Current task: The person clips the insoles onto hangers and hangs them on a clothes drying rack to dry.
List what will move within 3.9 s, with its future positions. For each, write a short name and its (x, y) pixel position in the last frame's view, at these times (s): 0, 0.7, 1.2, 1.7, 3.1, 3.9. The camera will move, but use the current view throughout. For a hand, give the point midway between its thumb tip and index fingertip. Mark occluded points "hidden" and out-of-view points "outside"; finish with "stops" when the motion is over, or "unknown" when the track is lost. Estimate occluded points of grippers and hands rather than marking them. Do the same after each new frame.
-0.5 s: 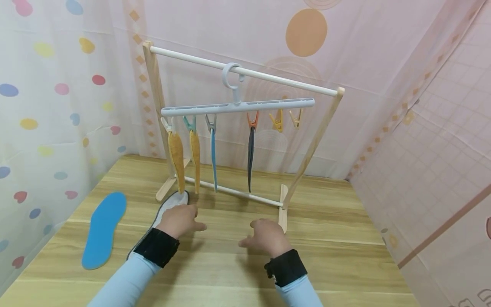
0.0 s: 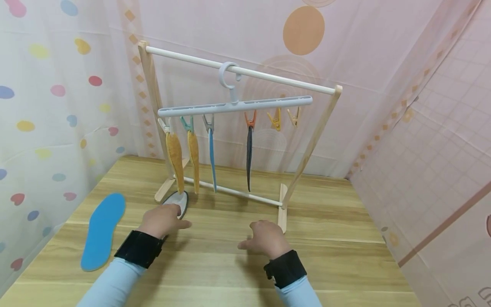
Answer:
left hand: (175, 221) (147, 219) (128, 215) (109, 215) (94, 225) (96, 224)

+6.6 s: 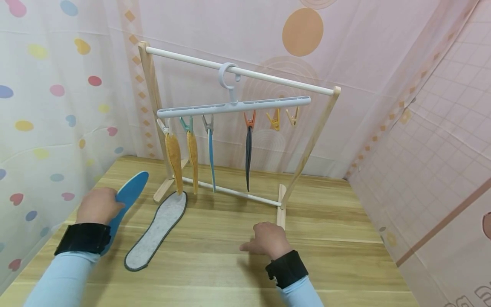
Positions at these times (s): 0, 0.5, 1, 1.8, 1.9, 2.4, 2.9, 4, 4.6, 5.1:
blue insole: (123, 207) (134, 208) (146, 212) (166, 213) (169, 214) (183, 211) (197, 206) (224, 200) (237, 189) (244, 180)
left hand: (110, 207) (122, 206) (134, 207) (154, 208) (157, 208) (174, 206) (185, 204) (212, 200) (224, 193) (229, 185)
right hand: (237, 239) (237, 239) (238, 236) (239, 235) (239, 234) (240, 233) (242, 231) (249, 226) (255, 212) (257, 202)

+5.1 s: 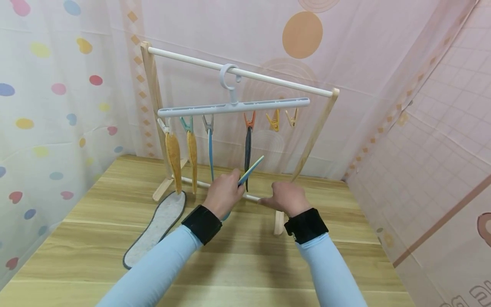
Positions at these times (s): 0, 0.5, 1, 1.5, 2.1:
blue insole: (243, 180) (250, 175) (255, 171) (263, 169) hidden
left hand: (229, 184) (235, 180) (242, 176) (249, 175) unknown
right hand: (256, 202) (262, 181) (268, 156) (266, 133) unknown

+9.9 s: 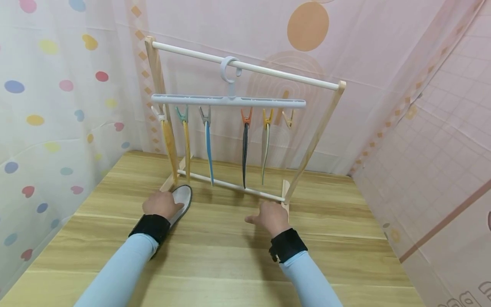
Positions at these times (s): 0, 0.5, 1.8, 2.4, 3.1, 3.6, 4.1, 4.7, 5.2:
grey insole with dark trim: (175, 215) (173, 215) (173, 220) (173, 222) (166, 219) (159, 218) (161, 214) (155, 215) (159, 212)
left hand: (166, 205) (162, 208) (165, 211) (163, 208) (159, 204) (157, 201) (159, 198) (154, 195) (155, 192)
right hand: (242, 220) (244, 225) (244, 224) (244, 223) (237, 224) (233, 226) (234, 225) (234, 225) (239, 224)

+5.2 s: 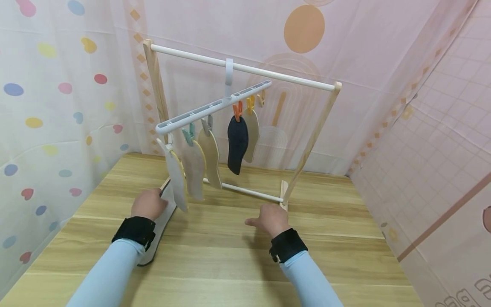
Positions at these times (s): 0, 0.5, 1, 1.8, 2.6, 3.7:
grey insole with dark trim: (160, 220) (156, 208) (157, 202) (161, 199) (178, 203) hidden
left hand: (153, 200) (142, 193) (141, 190) (144, 194) (164, 205) unknown

